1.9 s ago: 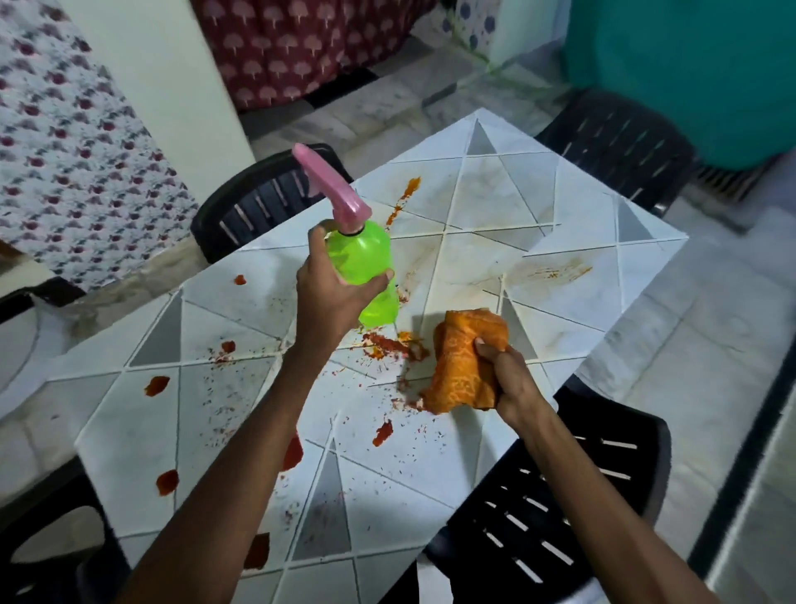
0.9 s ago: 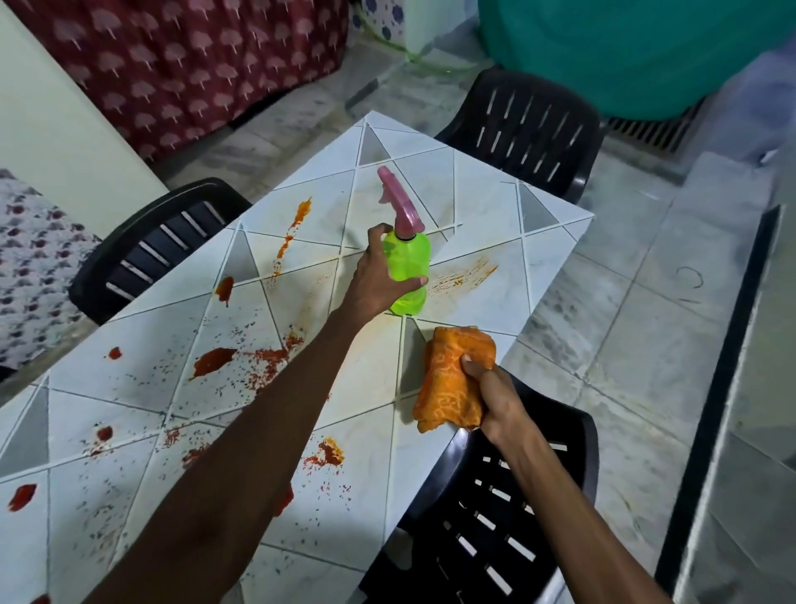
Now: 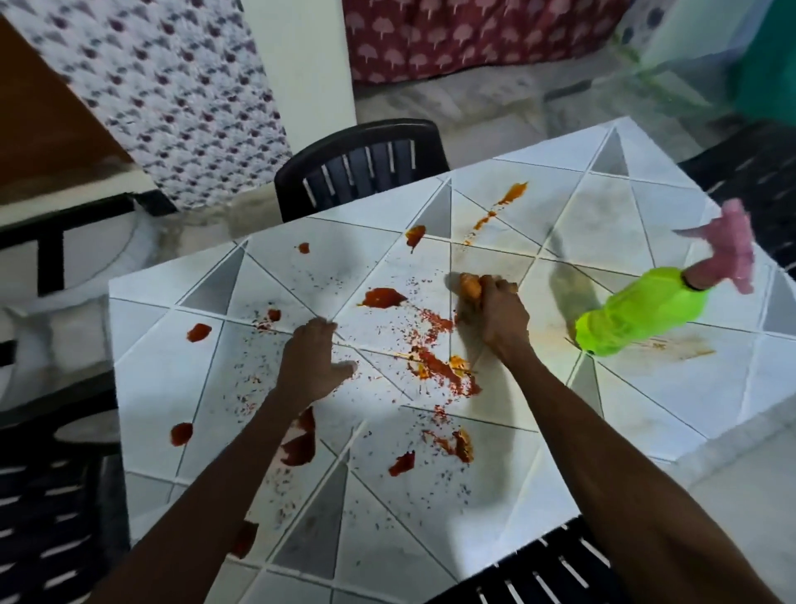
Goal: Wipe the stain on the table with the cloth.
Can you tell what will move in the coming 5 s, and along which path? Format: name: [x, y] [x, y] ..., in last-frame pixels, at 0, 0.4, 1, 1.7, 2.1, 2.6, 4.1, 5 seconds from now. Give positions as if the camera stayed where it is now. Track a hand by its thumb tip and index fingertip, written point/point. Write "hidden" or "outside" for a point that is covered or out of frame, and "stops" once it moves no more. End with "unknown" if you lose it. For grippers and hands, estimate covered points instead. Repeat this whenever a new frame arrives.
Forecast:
orange cloth: [474, 289] [365, 348] [446, 244] [354, 291] [425, 193] [316, 265] [228, 402] [193, 302]
red crumbs and flakes: [435, 359] [447, 386] [378, 381] [378, 381] [378, 381] [378, 381] [363, 362] [375, 378]
left hand: [357, 366]/[333, 327] [342, 361]/[326, 324] [327, 321]/[309, 295] [311, 306]/[305, 294] [316, 303]/[306, 279] [286, 307]/[277, 287] [216, 413]/[198, 385] [177, 450]/[156, 419]
right hand: [477, 303]/[482, 287] [364, 367]/[364, 334] [441, 225]/[447, 219] [355, 273]/[353, 265] [419, 181]/[427, 169] [324, 279]/[310, 247] [262, 404]/[220, 407] [196, 317]/[191, 286]

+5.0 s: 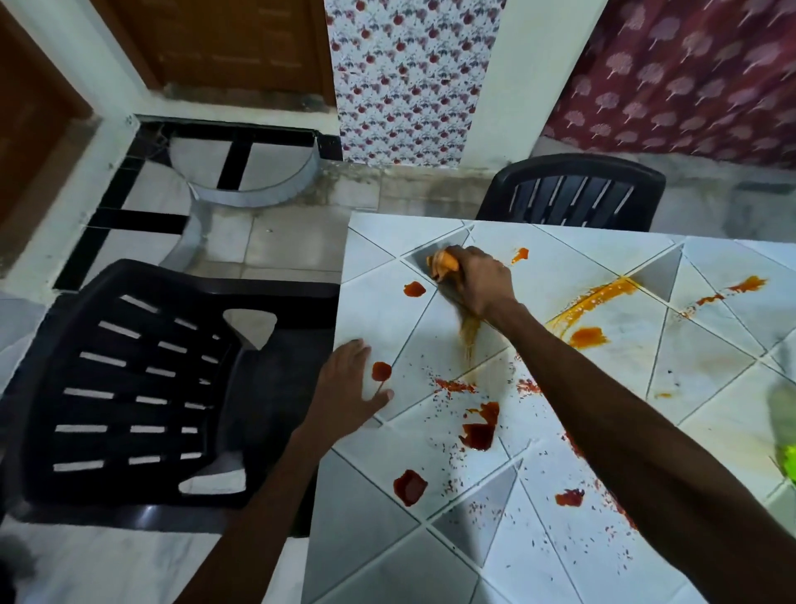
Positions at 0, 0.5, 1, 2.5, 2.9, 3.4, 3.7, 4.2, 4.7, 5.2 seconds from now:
orange cloth: [444, 265] [427, 383] [437, 369] [429, 419] [480, 450] [621, 309] [597, 312] [487, 411] [537, 404] [537, 360]
red crumbs and flakes: [527, 389] [527, 389] [527, 389] [527, 389] [527, 389] [527, 389] [527, 389] [573, 435] [495, 463] [495, 463]
left hand: [391, 387]/[364, 349] [399, 408]/[369, 360] [380, 438]/[354, 388] [394, 447]/[379, 413] [415, 429]/[404, 394] [484, 367]/[473, 333] [485, 373]/[476, 337] [444, 427]/[440, 384] [446, 415]/[443, 380] [445, 413]/[441, 379]
right hand: [443, 280]/[445, 251] [445, 412]/[410, 389] [439, 379]/[434, 348] [445, 437]/[419, 417] [488, 451]/[473, 424] [633, 308]/[620, 284] [600, 324]/[596, 305] [490, 440]/[475, 403] [550, 388]/[541, 370] [543, 356]/[557, 328]

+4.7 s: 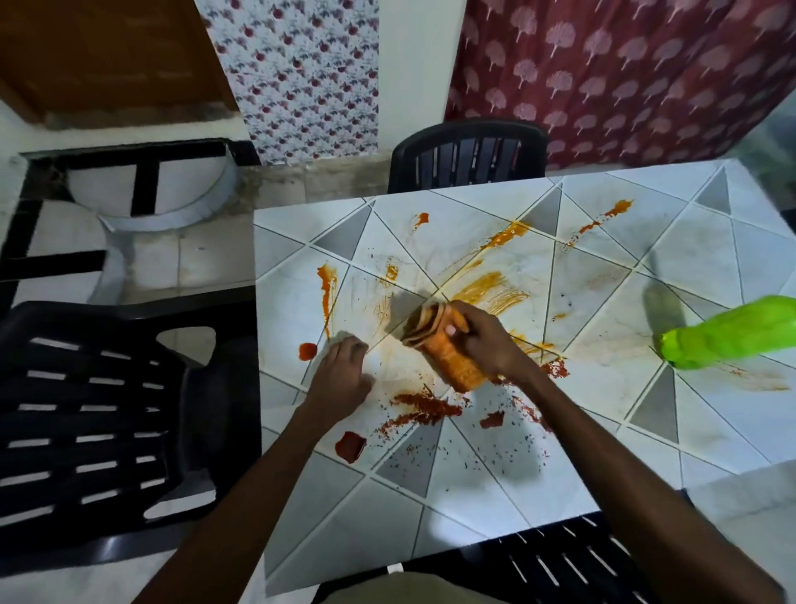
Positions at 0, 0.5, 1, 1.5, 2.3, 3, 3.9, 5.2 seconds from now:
orange cloth: [443, 345] [445, 310] [432, 307] [391, 251] [362, 386] [404, 437] [429, 403] [535, 409]
red crumbs and flakes: [425, 407] [425, 407] [425, 407] [425, 407] [407, 421] [490, 371] stops
left hand: [370, 376]/[364, 346] [371, 374]/[364, 346] [372, 379]/[363, 348] [337, 379]/[330, 352] [312, 418]/[292, 383] [335, 409]/[328, 381] [387, 399]/[380, 370] [417, 410]/[413, 378]
right hand: [450, 329]/[441, 315] [448, 304]/[457, 278] [445, 325]/[449, 288] [400, 265]/[401, 254] [389, 385]/[361, 365] [431, 429]/[396, 417] [449, 421]/[436, 379] [554, 438]/[551, 407]

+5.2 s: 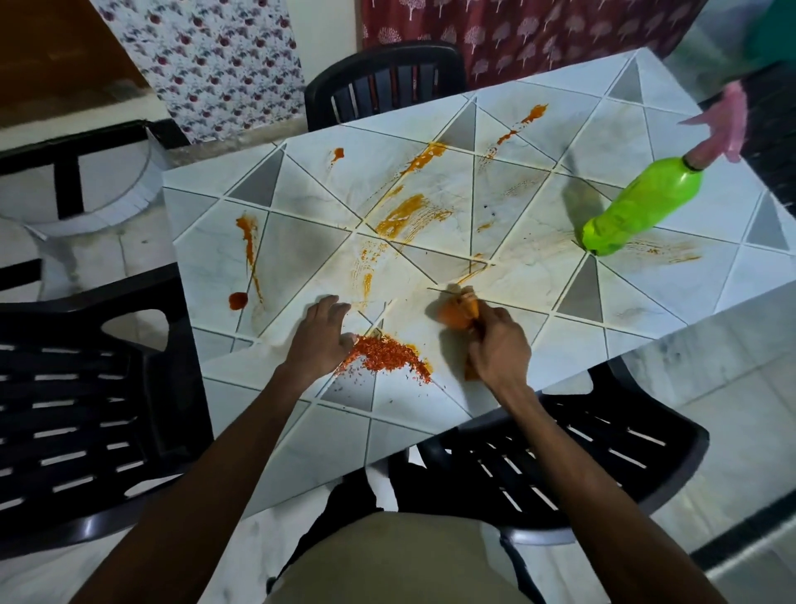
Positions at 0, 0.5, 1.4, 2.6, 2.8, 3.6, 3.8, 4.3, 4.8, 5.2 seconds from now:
orange cloth: [460, 311] [380, 344] [375, 351] [336, 387] [346, 407] [363, 368] [340, 389] [332, 388] [374, 349] [374, 355]
red crumbs and flakes: [386, 355] [354, 359] [353, 358] [380, 389] [378, 389] [370, 390] [356, 409] [359, 408] [362, 400] [362, 400]
left hand: [351, 335]/[345, 307] [328, 349]/[323, 321] [295, 351]/[292, 327] [272, 383]/[255, 364] [271, 381]/[254, 362] [274, 399]/[248, 377] [274, 400]/[247, 378] [269, 406]/[247, 381] [266, 406]/[247, 378] [273, 405]/[246, 377]
right hand: [480, 334]/[475, 307] [395, 364]/[403, 335] [387, 356]/[396, 342] [354, 374]/[313, 369] [350, 402]/[321, 403] [388, 379]/[372, 342] [365, 398]/[349, 364] [360, 396]/[334, 369] [386, 349]/[397, 307] [367, 349]/[389, 338]

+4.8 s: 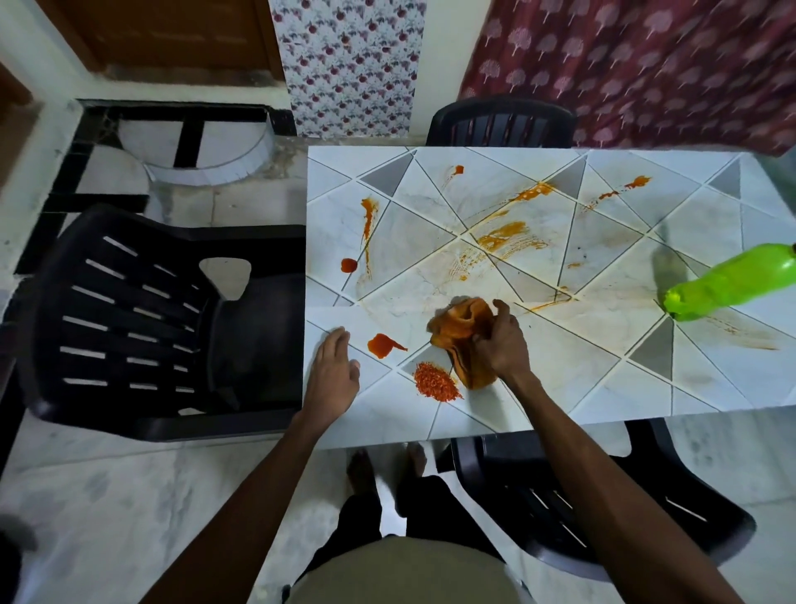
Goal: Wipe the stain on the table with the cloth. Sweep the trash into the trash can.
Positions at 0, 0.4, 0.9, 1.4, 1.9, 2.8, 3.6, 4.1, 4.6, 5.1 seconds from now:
orange cloth: [464, 338] [460, 343] [467, 346] [462, 325] [335, 358] outside outside outside outside outside
trash can with black liner: outside outside outside outside outside outside outside outside outside [226, 593]
left hand: [355, 360]/[345, 331] [361, 360]/[344, 330] [360, 376]/[338, 349] [368, 378]/[349, 353] [267, 406]/[264, 395] outside outside outside outside outside
right hand: [477, 339]/[493, 307] [461, 334]/[473, 334] [480, 341]/[491, 332] [467, 314]/[468, 294] [338, 356]/[332, 328] outside outside outside outside outside

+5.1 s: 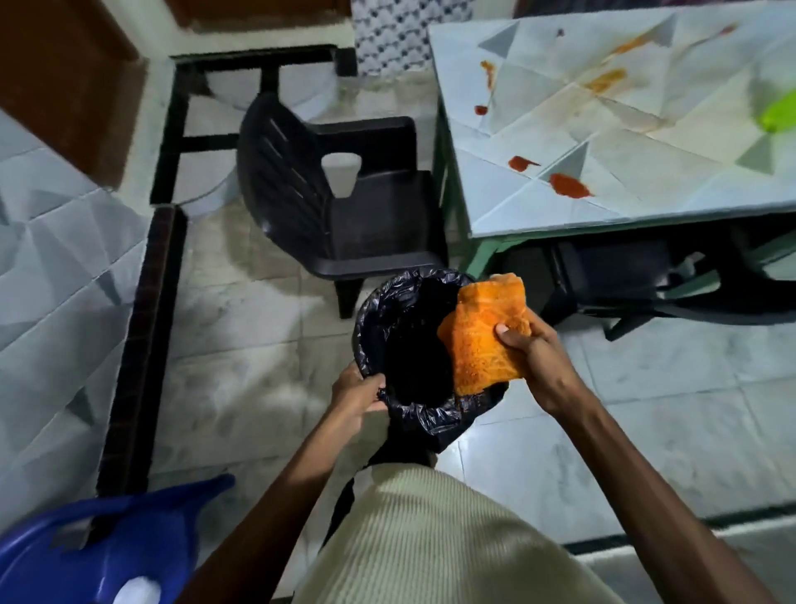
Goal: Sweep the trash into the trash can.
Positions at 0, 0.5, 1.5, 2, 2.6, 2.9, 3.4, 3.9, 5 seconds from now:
orange cloth: [486, 334] [588, 227] [575, 139] [567, 185] [607, 193] [655, 129] [612, 162] [580, 214] [612, 144]
trash can with black liner: [417, 351] [511, 332] [553, 293] [560, 287] [560, 288] [559, 290] [559, 293] [553, 293] [550, 297]
red crumbs and flakes: [570, 186] [570, 186] [570, 186] [565, 213] [571, 280] [572, 280] [571, 281] [565, 284] [560, 283]
left hand: [383, 381]/[379, 365] [484, 348]/[480, 335] [569, 311]/[545, 314] [576, 313]/[561, 311] [572, 313]/[559, 309] [576, 315]/[556, 312] [575, 317]/[556, 311] [569, 318]/[545, 311] [565, 325]/[540, 318]
right hand: [495, 332]/[495, 307] [597, 223]/[593, 203] [573, 161]/[560, 144] [571, 208]/[550, 196] [610, 175]/[578, 177] [669, 111]/[635, 103] [604, 161]/[595, 149] [592, 214]/[561, 209] [629, 125]/[611, 120]

